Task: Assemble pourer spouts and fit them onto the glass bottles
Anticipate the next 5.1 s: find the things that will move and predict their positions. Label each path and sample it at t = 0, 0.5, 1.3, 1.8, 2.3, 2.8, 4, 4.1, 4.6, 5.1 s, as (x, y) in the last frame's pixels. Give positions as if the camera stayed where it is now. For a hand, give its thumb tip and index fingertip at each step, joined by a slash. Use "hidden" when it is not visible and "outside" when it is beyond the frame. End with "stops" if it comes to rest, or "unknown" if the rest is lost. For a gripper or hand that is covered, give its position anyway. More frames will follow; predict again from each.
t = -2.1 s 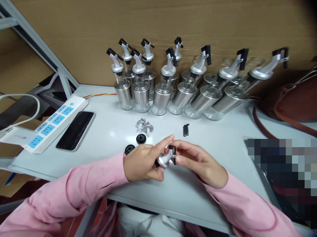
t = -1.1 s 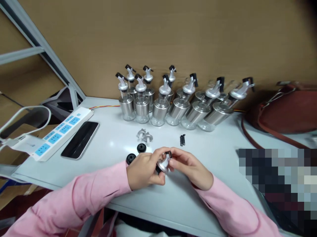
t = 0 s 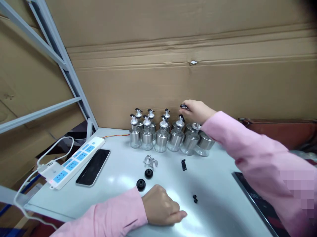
assembled silver pourer spout with black lever: (185, 107) (189, 108) (201, 110) (177, 148) (178, 143) (175, 146) (172, 149) (171, 146) (188, 129) (186, 125)
glass bottle with steel sleeve: hidden hidden (171, 143) (169, 187) (171, 191) (169, 189) (169, 190) (168, 188) (177, 161) (177, 144)
steel-sleeved glass bottle with fitted spout: (175, 139) (175, 139) (175, 139) (175, 139) (175, 139) (175, 139) (175, 139) (175, 139) (175, 139) (177, 132)
left hand: (184, 212)/(167, 216) (187, 218)/(171, 215) (157, 160)/(171, 172) (172, 196)/(180, 194) (180, 211)/(181, 197) (183, 204)/(177, 193) (183, 202)/(175, 191) (182, 200)/(176, 191) (177, 186)/(173, 174) (175, 184)/(173, 177)
right hand: (180, 111)/(180, 112) (173, 107)/(172, 105) (188, 112)/(187, 116) (171, 149)/(170, 154) (171, 129)/(170, 142) (168, 135)/(173, 136) (163, 141)/(167, 141) (160, 154)/(164, 144) (179, 139)/(186, 143) (176, 133)/(187, 135)

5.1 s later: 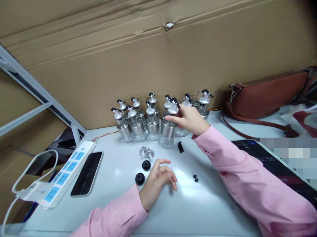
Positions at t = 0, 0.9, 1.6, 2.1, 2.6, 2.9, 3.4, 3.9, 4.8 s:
silver spout body: (150, 153) (150, 153) (148, 154) (152, 154) (161, 155) (169, 155) (173, 162) (172, 165) (174, 167)
left hand: (172, 172)/(170, 164) (173, 173)/(171, 165) (167, 186)/(166, 188) (162, 184)/(158, 182) (162, 184)/(157, 182) (164, 186)/(159, 183) (169, 166)/(173, 171) (177, 172)/(180, 182) (173, 169)/(177, 168)
right hand: (164, 118)/(177, 117) (170, 114)/(173, 104) (152, 159)/(146, 152) (161, 154)/(157, 156) (167, 154)/(164, 155) (175, 156)/(174, 157) (175, 163)/(179, 163) (177, 170)/(179, 167) (174, 162)/(175, 161)

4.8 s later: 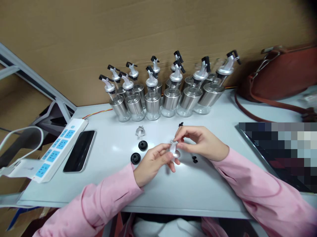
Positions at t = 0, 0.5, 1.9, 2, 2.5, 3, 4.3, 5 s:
silver spout body: (174, 149) (173, 149) (171, 148) (171, 148) (171, 148) (172, 149) (172, 147) (175, 141)
small black spout cap: (194, 157) (193, 156) (176, 139) (176, 140) (176, 140) (177, 141) hidden (177, 133)
left hand: (174, 152)/(177, 150) (174, 151)/(175, 152) (172, 148)/(173, 151) (171, 149)/(173, 151) (171, 150)/(173, 151) (176, 153)/(172, 152) (174, 150)/(171, 151) (148, 141)/(143, 140)
right hand: (175, 145)/(175, 143) (191, 161)/(191, 157) (176, 136)/(174, 139) (175, 136)/(174, 140) (178, 140)/(166, 138) (178, 140)/(168, 145) (172, 148)/(167, 150) (174, 140)/(169, 143)

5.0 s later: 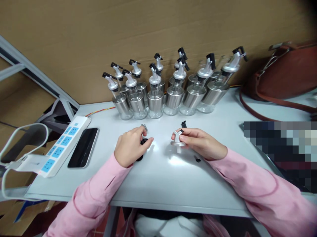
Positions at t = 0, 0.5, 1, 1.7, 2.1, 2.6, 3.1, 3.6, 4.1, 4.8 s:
silver spout body: (178, 139) (180, 141) (179, 142) (183, 132) (176, 137) (175, 140) stops
black ribbed rubber stopper: (144, 142) (158, 143) (167, 145) (172, 147) (172, 147) (172, 148) (171, 149) (172, 150) (170, 148) (171, 147)
small black spout cap: (181, 130) (182, 130) (182, 131) (188, 122) hidden hidden hidden hidden hidden hidden
left hand: (150, 139)/(145, 138) (165, 146)/(154, 142) (171, 156)/(167, 146) (167, 153)/(169, 151) (168, 152)/(169, 150) (168, 152)/(168, 147) (168, 153)/(176, 136) (169, 153)/(175, 142) (166, 150)/(172, 141) (168, 153)/(170, 135)
right hand: (177, 137)/(172, 140) (179, 134)/(174, 139) (180, 137)/(174, 140) (183, 126)/(178, 133) (177, 135)/(173, 135) (177, 137)/(172, 137) (175, 140)/(173, 140) (175, 142)/(174, 140) (174, 142)/(172, 139) (178, 142)/(172, 140)

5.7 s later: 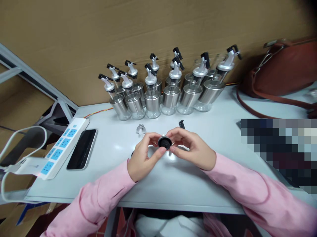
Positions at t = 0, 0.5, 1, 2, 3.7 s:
silver spout body: (165, 138) (164, 145) (164, 149) (165, 139) (167, 154)
black ribbed rubber stopper: (164, 143) (165, 148) (165, 153) (165, 147) (165, 162)
small black spout cap: hidden hidden hidden (161, 131) (165, 144)
left hand: (164, 148)/(162, 138) (165, 154)/(164, 145) (165, 159)/(164, 150) (169, 155)/(164, 142) (173, 164)/(174, 156)
right hand: (168, 149)/(167, 140) (169, 154)/(167, 147) (171, 158)/(168, 152) (170, 152)/(173, 146) unknown

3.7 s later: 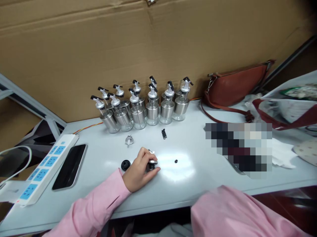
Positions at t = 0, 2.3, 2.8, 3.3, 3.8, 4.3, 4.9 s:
silver spout body: (152, 159) (151, 151) (149, 151) (152, 155) (153, 154) (151, 154) (149, 154)
black ribbed rubber stopper: (151, 166) (149, 159) (147, 157) (150, 161) (150, 160) (149, 160) (145, 159)
small black spout cap: (150, 151) (149, 144) (148, 142) (151, 145) stops
black plastic lever: (165, 134) (165, 134) (165, 134) (165, 134) (166, 133) (167, 131) (157, 145)
left hand: (157, 167)/(158, 160) (155, 161)/(155, 157) (152, 159)/(153, 154) (156, 163)/(151, 154) (157, 163)/(152, 156) (155, 163)/(150, 146) (149, 163)/(147, 141)

